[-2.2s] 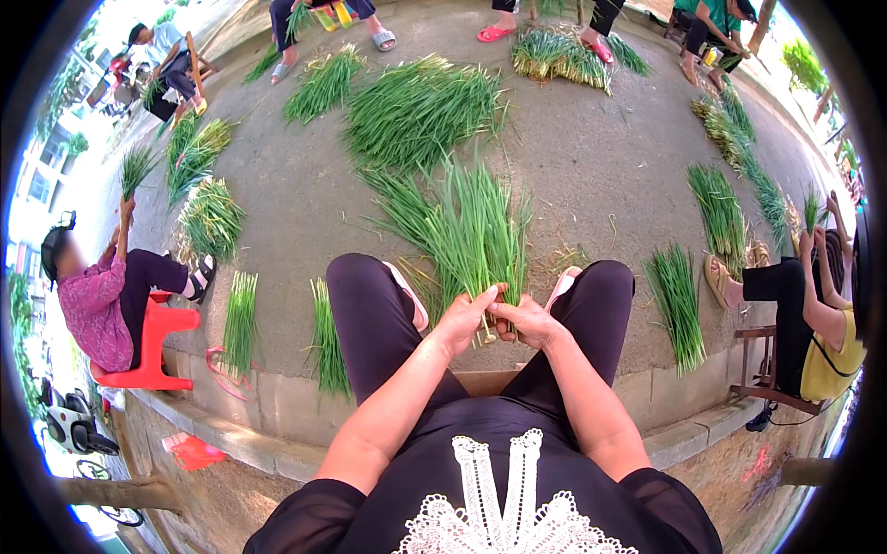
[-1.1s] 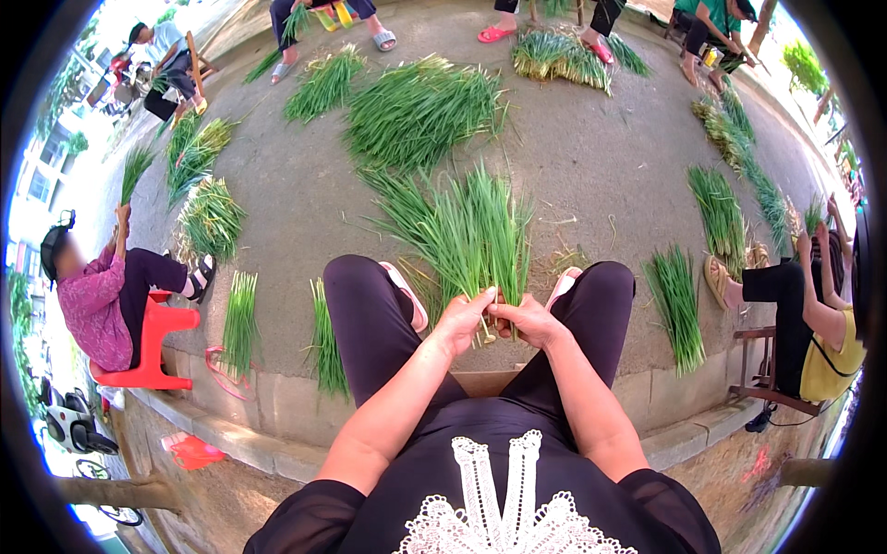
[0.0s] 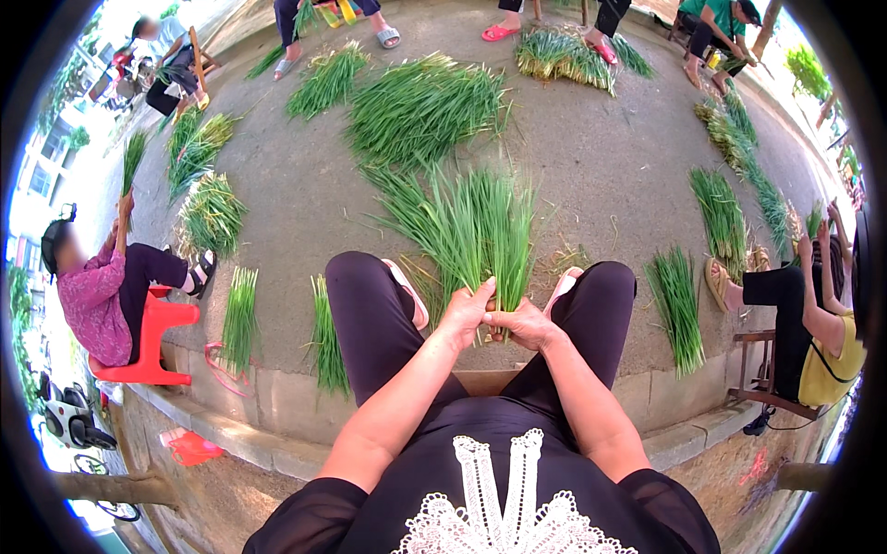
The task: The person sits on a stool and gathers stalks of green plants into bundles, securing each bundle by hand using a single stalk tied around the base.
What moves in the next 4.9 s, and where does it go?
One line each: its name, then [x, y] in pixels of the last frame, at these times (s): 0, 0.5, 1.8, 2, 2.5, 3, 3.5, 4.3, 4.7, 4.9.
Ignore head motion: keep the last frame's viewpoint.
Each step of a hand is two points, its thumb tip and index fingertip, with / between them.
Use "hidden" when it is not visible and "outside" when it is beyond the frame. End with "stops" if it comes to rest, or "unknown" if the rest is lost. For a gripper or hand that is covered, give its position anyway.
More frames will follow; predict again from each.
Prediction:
left hand: [489, 277]/[501, 288] [491, 277]/[505, 288] [483, 285]/[503, 285] [485, 286]/[504, 285] [494, 292]/[507, 299] [494, 288]/[507, 291] [481, 281]/[496, 283] [506, 309]/[500, 295] [515, 313]/[502, 294] [499, 301]/[513, 304]
right hand: [485, 316]/[480, 305] [495, 304]/[487, 294] [501, 295]/[497, 292] [502, 292]/[497, 289] [493, 308]/[491, 304] [494, 306]/[492, 303] [494, 306]/[488, 301] [492, 303]/[486, 302] [495, 304]/[489, 301] [496, 311]/[490, 310]

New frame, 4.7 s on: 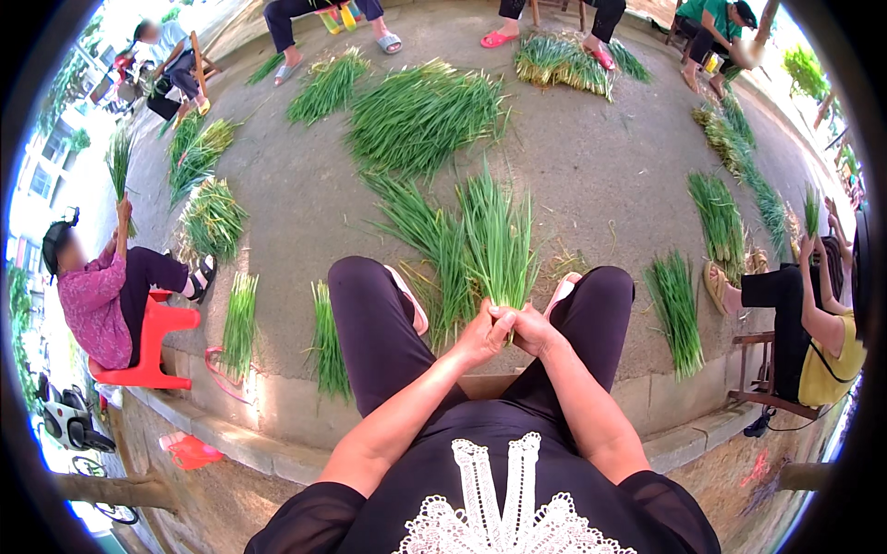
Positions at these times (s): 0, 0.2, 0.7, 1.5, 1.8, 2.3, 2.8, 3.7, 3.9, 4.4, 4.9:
bunch of green chive stalks: [503, 260] [498, 259] [446, 255] [470, 278] [496, 311] [510, 316] [503, 306] [470, 248] [399, 201] [295, 333] [334, 337]
left hand: [514, 318]/[501, 299] [498, 305]/[512, 309] [471, 260]/[481, 247] [535, 300]/[541, 248] [538, 309]/[538, 312] [539, 298]/[547, 304] [522, 280]/[533, 285] [509, 223]/[513, 234] [436, 161]/[440, 172] [293, 292]/[296, 298] [328, 316]/[329, 320]
right hand: [494, 309]/[488, 306] [495, 315]/[489, 315] [493, 348]/[492, 351] [563, 289]/[557, 285] [545, 299]/[544, 280] [522, 218]/[510, 211] [507, 269]/[510, 276] [540, 177]/[543, 192] [565, 139]/[558, 164] [566, 230]/[565, 248] [546, 239]/[549, 259]

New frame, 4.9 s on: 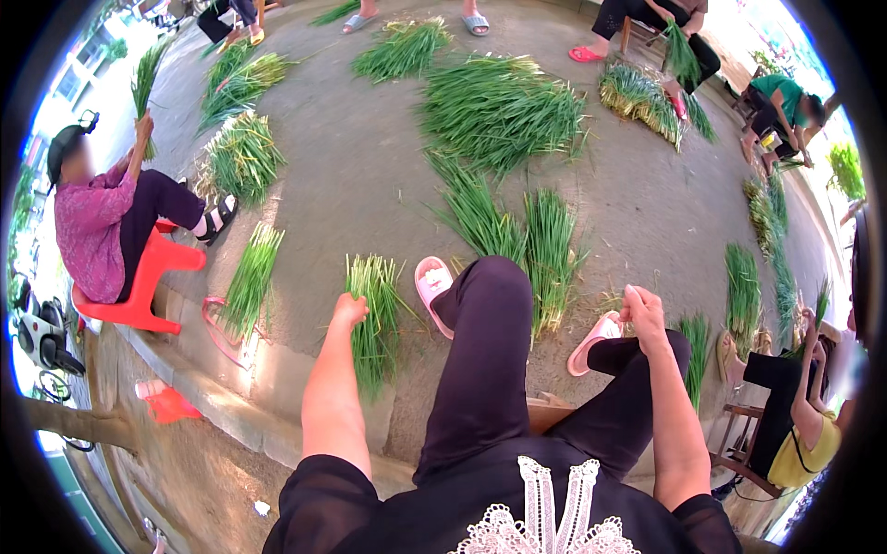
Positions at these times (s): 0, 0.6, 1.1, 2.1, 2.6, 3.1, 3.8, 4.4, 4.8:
left hand: [363, 297]/[361, 301] [366, 294]/[361, 295] [381, 288]/[348, 274] [384, 295]/[368, 280] [491, 201]/[485, 196] [486, 330]/[471, 314] [501, 318]/[463, 296] [482, 331]/[467, 326] [474, 326]/[472, 325]
right hand: [629, 287]/[626, 307] [621, 290]/[619, 306] [626, 301]/[622, 317] [624, 301]/[622, 312] [638, 279]/[639, 271] [648, 307]/[647, 294] [666, 330]/[669, 315] [673, 338]/[677, 326] [679, 339]/[684, 324]

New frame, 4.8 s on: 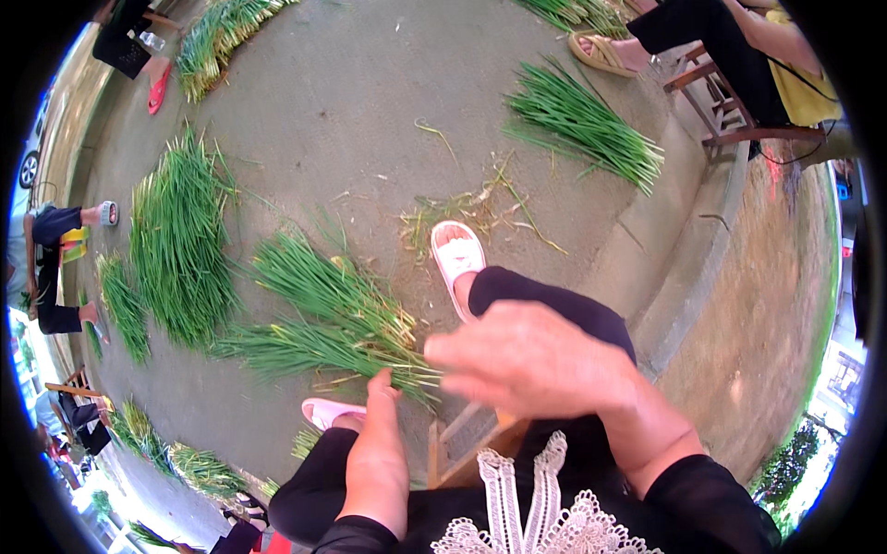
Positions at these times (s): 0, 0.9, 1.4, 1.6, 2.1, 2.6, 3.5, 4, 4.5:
bunch of green chive stalks: [330, 355] [398, 437] [325, 542] [290, 548] [278, 529] [301, 506] [297, 518] [290, 538] [297, 500]
left hand: [390, 363]/[390, 360] [340, 396]/[339, 400] [330, 416]/[331, 414] [322, 422]/[320, 420] [312, 458]/[319, 449] [337, 481]/[348, 471] [336, 460]/[338, 448] [318, 463]/[321, 455] [322, 443]/[327, 434]
right hand: [459, 387]/[440, 356] [741, 392]/[747, 364] [630, 442]/[628, 419] [449, 499]/[434, 481] [362, 409]/[372, 400] [340, 374]/[335, 384] [302, 332]/[303, 315] [417, 128]/[398, 150] [382, 480]/[379, 468]

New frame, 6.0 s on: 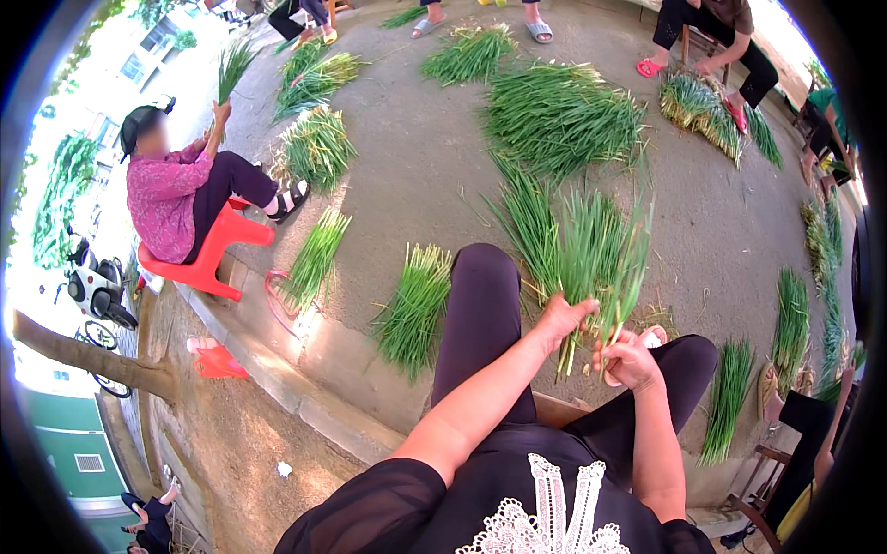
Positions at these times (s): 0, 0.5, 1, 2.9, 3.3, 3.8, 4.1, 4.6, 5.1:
bunch of green chive stalks: [599, 277] [596, 272] [602, 282] [592, 296] [693, 309] [613, 298] [597, 293] [593, 289] [601, 266]
left hand: [595, 303]/[593, 302] [601, 322]/[599, 315] [600, 301]/[607, 300] [577, 309]/[579, 309] [549, 272]/[552, 268] [562, 268]/[574, 263] [558, 262]/[568, 257] [567, 263]/[567, 257] [570, 229]/[571, 219]
right hand: [606, 350]/[601, 340] [583, 348]/[588, 353] [595, 349]/[599, 357] [579, 347]/[582, 354] [659, 313]/[658, 312] [599, 341]/[600, 337] [592, 346]/[583, 342] [584, 349]/[576, 343] [612, 346]/[614, 342]

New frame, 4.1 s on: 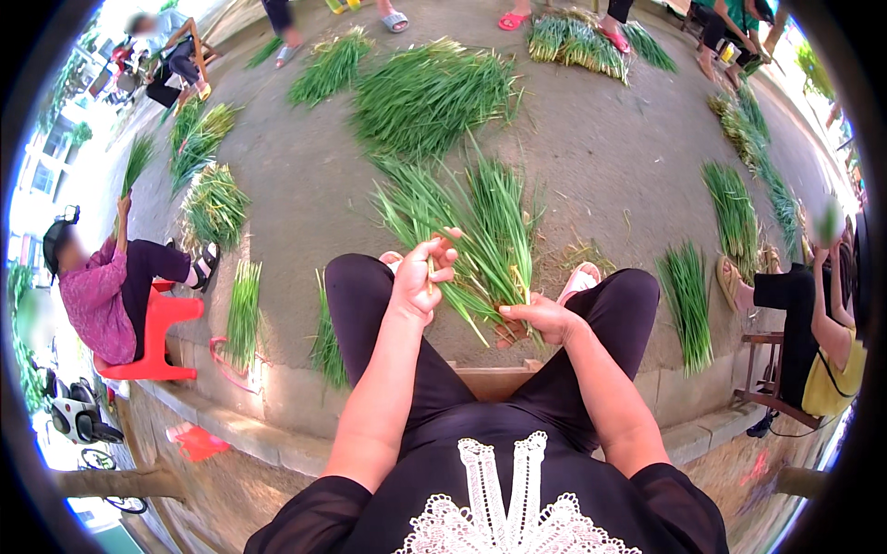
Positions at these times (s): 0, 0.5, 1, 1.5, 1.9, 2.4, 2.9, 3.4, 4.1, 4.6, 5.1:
bunch of green chive stalks: [488, 256] [484, 254] [482, 229] [526, 243] [515, 251] [516, 242] [556, 228] [478, 252] [434, 246] [397, 235] [440, 222]
left hand: [436, 241]/[445, 233] [449, 237]/[450, 232] [435, 205]/[434, 195] [490, 271]/[496, 268] [521, 298]/[531, 292] [517, 316]/[517, 300] [481, 292]/[480, 290] [508, 312]/[521, 303] [480, 270]/[487, 259] [435, 239]/[437, 227] [518, 255]/[515, 240]
right hand: [502, 310]/[495, 308] [495, 315]/[488, 312] [526, 303]/[528, 297] [538, 279]/[537, 278] [520, 295]/[515, 298] [506, 294]/[503, 292] [536, 278]/[535, 288] [501, 326]/[497, 327] [509, 289]/[494, 294] [559, 258]/[559, 249] [548, 253]/[524, 256]

